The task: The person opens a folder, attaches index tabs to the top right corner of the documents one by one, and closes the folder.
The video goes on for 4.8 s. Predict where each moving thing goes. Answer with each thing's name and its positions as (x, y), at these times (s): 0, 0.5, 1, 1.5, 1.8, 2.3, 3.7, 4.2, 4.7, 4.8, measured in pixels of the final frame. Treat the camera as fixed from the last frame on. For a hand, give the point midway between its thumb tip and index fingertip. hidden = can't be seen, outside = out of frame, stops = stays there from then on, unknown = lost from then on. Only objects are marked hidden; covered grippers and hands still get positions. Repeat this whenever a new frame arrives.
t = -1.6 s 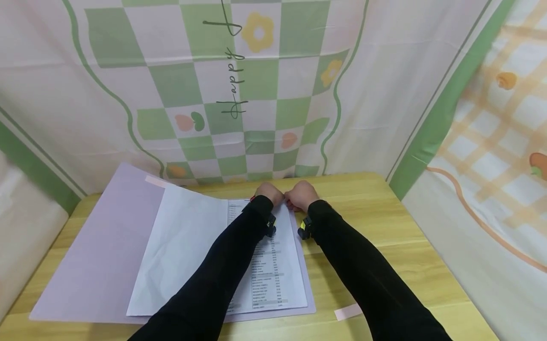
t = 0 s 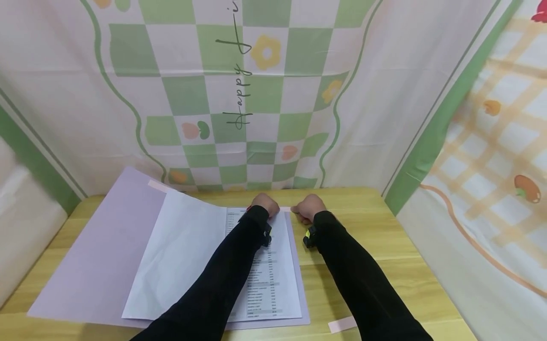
printed paper sheet: (264, 267) (264, 267) (264, 267) (264, 267) (264, 267) (264, 267) (257, 260) (255, 254) (257, 241) (257, 245)
left hand: (281, 213) (283, 211) (283, 208) (287, 224) (279, 256) (261, 307) (282, 293) (286, 278) (284, 262) (278, 261)
right hand: (304, 214) (316, 215) (318, 213) (317, 213) (318, 214) (322, 232) (306, 272) (296, 269) (283, 270) (285, 272)

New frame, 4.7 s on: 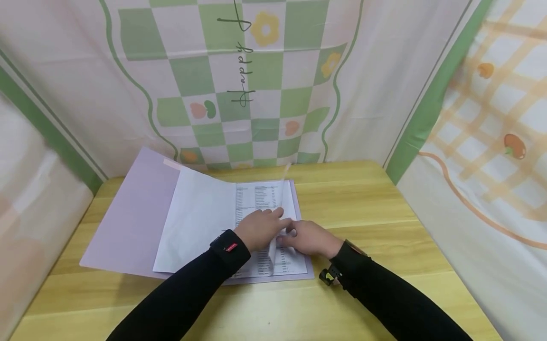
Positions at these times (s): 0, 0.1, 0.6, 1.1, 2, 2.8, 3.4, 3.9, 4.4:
printed paper sheet: (265, 210) (265, 213) (261, 219) (237, 224) (197, 226) stops
left hand: (290, 231) (285, 230) (269, 233) (243, 235) (182, 223) (221, 250) (247, 282) (263, 274) (263, 272)
right hand: (290, 238) (291, 239) (297, 240) (298, 241) (298, 240) (298, 240) (298, 239) (297, 238) (301, 235)

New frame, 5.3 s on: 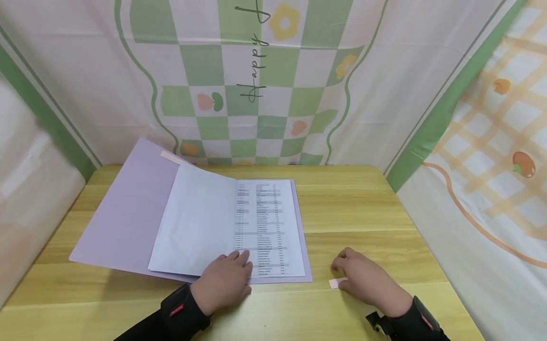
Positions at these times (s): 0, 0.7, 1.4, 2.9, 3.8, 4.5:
pad of pink index tabs: (338, 283) (339, 264) (293, 247) (265, 249) (267, 255) (263, 257)
left hand: (259, 281) (266, 280) (287, 269) (273, 250) (278, 258) (275, 260)
right hand: (345, 280) (347, 267) (305, 247) (280, 252) (282, 259) (280, 263)

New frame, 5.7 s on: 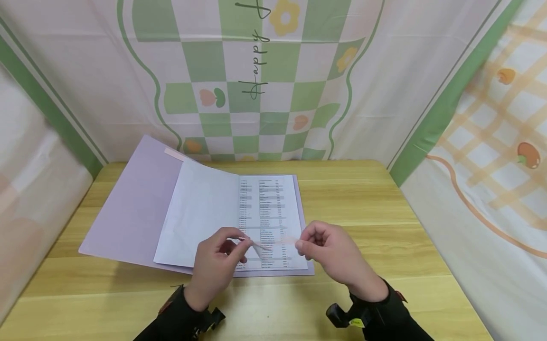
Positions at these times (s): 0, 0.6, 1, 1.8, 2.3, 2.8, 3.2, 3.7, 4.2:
pink index tab: (287, 242) (326, 224) (328, 227) (332, 225) (334, 224) (335, 224) (335, 215) (321, 200) hidden
pad of pink index tabs: (256, 246) (326, 276) (338, 294) (347, 274) (356, 263) (362, 263) (354, 262) stops
left hand: (261, 243) (331, 286) (336, 316) (343, 298) (352, 290) (362, 275) (344, 254) (317, 197) unknown
right hand: (308, 246) (346, 232) (349, 233) (352, 232) (353, 232) (354, 231) (354, 222) (340, 206) unknown

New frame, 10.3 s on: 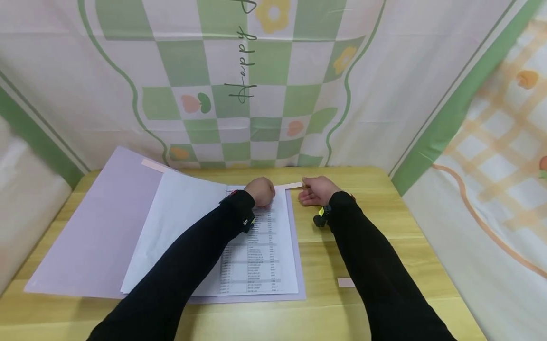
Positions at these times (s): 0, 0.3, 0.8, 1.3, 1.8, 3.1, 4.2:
printed paper sheet: (258, 240) (258, 240) (258, 240) (258, 240) (257, 241) (255, 242) (220, 243)
left hand: (282, 199) (273, 232) (268, 260) (287, 246) (286, 249) (284, 244) (223, 232)
right hand: (311, 186) (317, 209) (309, 249) (302, 252) (303, 248) (293, 249) (289, 251)

